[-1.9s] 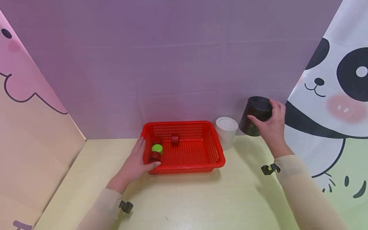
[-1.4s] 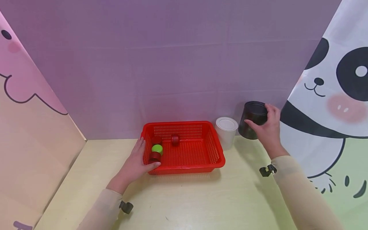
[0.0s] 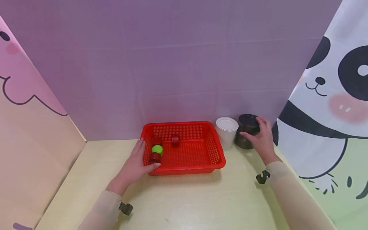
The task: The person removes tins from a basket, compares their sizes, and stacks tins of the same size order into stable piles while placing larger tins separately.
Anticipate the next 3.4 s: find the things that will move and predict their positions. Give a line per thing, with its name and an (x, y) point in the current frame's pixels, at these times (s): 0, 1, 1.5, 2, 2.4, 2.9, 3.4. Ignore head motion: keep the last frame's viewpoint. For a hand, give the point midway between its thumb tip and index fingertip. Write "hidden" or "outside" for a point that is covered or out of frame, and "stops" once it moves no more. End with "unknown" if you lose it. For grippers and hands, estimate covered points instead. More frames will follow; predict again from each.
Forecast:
right hand: (253, 125) (252, 128) (252, 128) (252, 127) (253, 126) (248, 125) (223, 125)

